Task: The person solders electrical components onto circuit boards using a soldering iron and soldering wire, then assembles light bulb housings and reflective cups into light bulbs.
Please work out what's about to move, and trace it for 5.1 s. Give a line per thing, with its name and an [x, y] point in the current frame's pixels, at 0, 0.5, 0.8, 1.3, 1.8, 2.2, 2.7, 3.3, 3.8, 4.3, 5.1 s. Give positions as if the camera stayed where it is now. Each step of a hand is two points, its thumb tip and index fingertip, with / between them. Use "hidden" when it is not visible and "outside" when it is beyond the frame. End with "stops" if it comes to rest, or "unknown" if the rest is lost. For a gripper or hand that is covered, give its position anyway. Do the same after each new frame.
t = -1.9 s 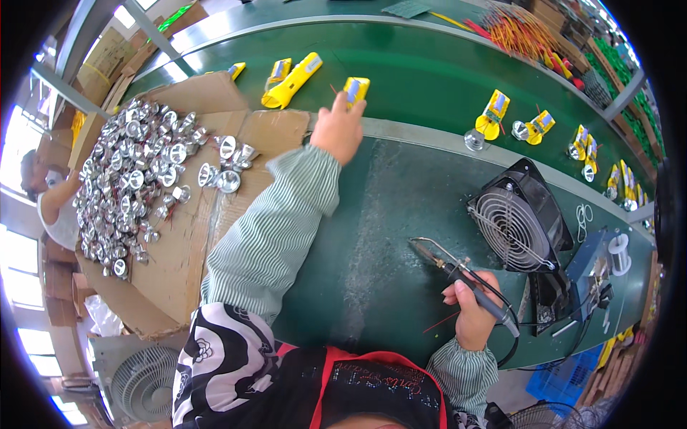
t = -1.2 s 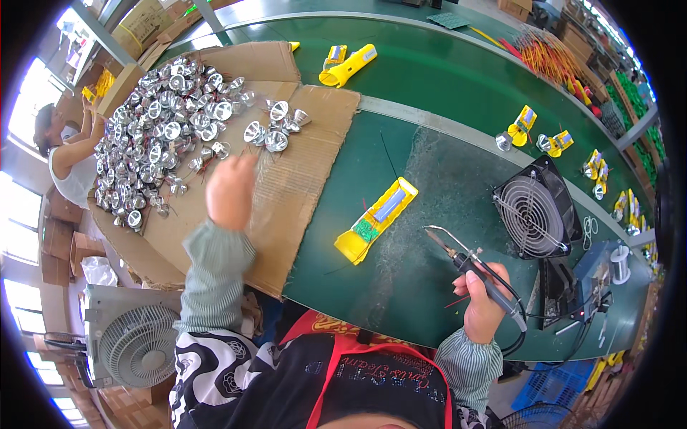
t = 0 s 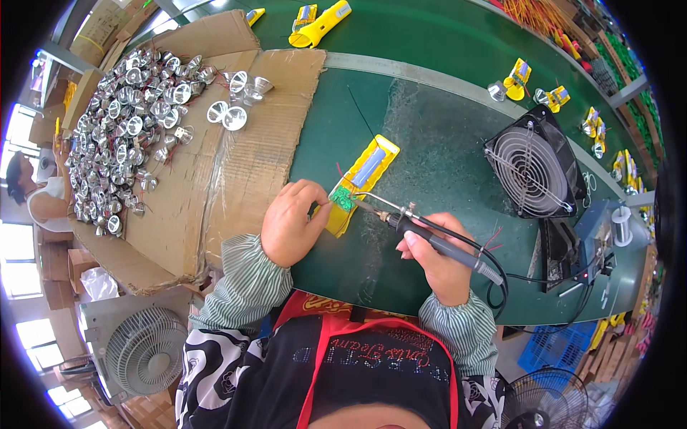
soldering iron: [435, 240] [423, 232] [423, 232] [448, 239] [449, 242] [450, 245] [430, 237] [431, 234] [461, 240] [488, 236] [486, 232]
yellow housing with circuit board: [361, 186] [361, 186] [361, 186] [361, 186] [361, 186] [361, 186] [361, 186] [361, 186] [359, 179] [457, 90] [528, 75]
blue cylindrical battery: hidden [344, 17] [344, 17] [344, 17] [344, 17] [344, 17] [344, 17] [344, 17] [344, 17] [344, 17] [365, 12]

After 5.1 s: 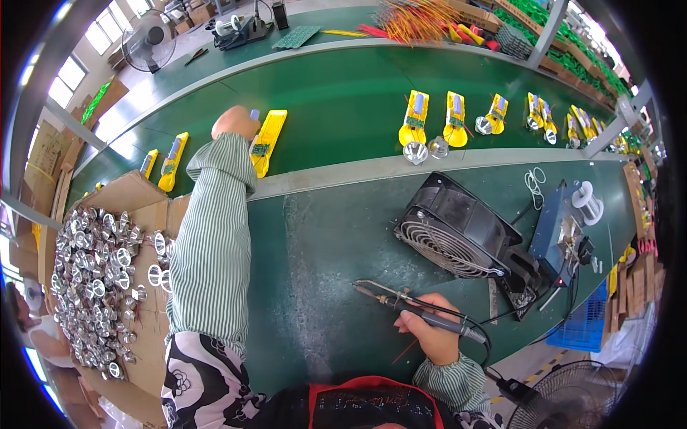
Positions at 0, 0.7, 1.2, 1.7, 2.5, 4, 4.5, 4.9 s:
soldering iron: [424, 313] [425, 315] [425, 314] [427, 313] [407, 342] [360, 356] [371, 356] [370, 359]
yellow housing with circuit board: [267, 142] [267, 142] [278, 138] [287, 304] [280, 326] stops
blue cylindrical battery: [254, 116] [278, 122] [278, 125] [284, 302] [281, 314] stops
silver reflector cup: [167, 280] [167, 280] [167, 280] [167, 280] [177, 294] hidden [406, 140] [406, 140]
left hand: [255, 121]/[243, 124] [282, 122]/[266, 125] [282, 152]/[265, 133] [291, 336]/[277, 305] [151, 283]/[151, 278] [268, 350]/[262, 347] [234, 350]/[220, 343] [243, 324]/[237, 316]
right hand: [405, 313]/[409, 304] [406, 314]/[411, 307] [404, 315]/[409, 306] [413, 313]/[418, 304] [386, 340]/[390, 328] [334, 358]/[338, 347] [348, 361]/[352, 347] [346, 363]/[350, 350]

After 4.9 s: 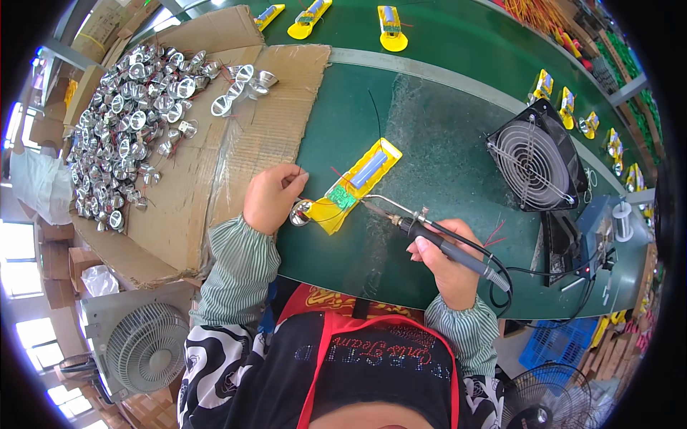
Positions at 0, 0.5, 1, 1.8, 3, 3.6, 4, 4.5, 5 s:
soldering iron: [443, 246] [432, 240] [438, 239] [448, 239] [497, 227] [492, 226] [479, 234] [458, 234] [424, 212]
yellow housing with circuit board: [391, 28] [391, 28] [391, 28] [391, 28] [414, 25] [350, 140] [345, 161] stops
left hand: [302, 182]/[296, 174] [317, 204]/[313, 199] [326, 207]/[321, 205] [325, 207]/[320, 204] [435, 61]/[435, 43] [344, 204]/[356, 185] [229, 135]/[231, 120] [283, 166]/[279, 162] [321, 187]/[316, 185]

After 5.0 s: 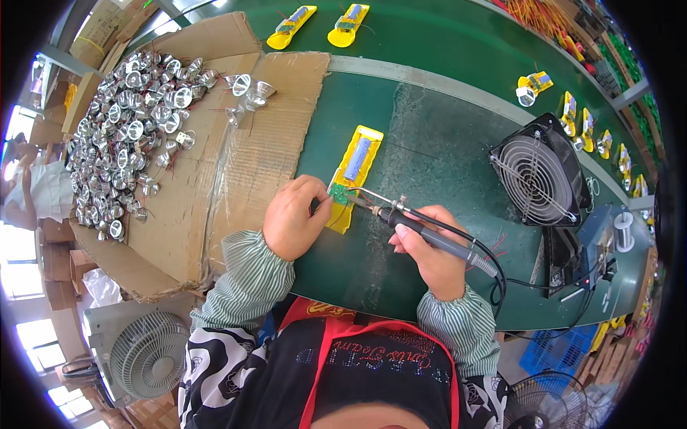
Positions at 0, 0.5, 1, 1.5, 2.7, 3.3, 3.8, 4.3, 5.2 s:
soldering iron: [429, 234] [424, 230] [431, 228] [443, 237] [442, 237] [436, 235] [430, 233] [450, 233] [510, 257]
yellow housing with circuit board: [352, 178] [352, 178] [352, 178] [352, 178] [352, 178] [352, 178] [352, 178] [352, 178] [365, 205]
silver reflector cup: hidden hidden hidden [300, 223] hidden hidden hidden hidden [397, 264]
left hand: [326, 203]/[321, 202] [326, 205]/[321, 203] [327, 205]/[321, 203] [317, 222]/[311, 206] [324, 210]/[321, 204] stops
right hand: [401, 230]/[406, 220] [395, 226]/[400, 217] [404, 224]/[409, 216] [417, 230]/[421, 223] [415, 232]/[420, 222] unknown

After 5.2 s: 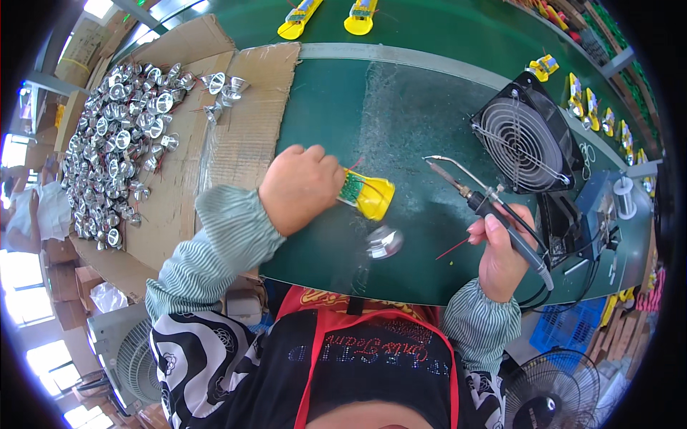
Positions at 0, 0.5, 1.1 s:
soldering iron: [501, 226] [483, 245] [457, 237]
silver reflector cup: [383, 242] [415, 201] [415, 201]
left hand: [331, 195]/[331, 178] [333, 204]/[336, 192] [336, 208]/[334, 199]
right hand: [489, 218]/[493, 207] [458, 237]/[467, 224] [430, 234]/[436, 221]

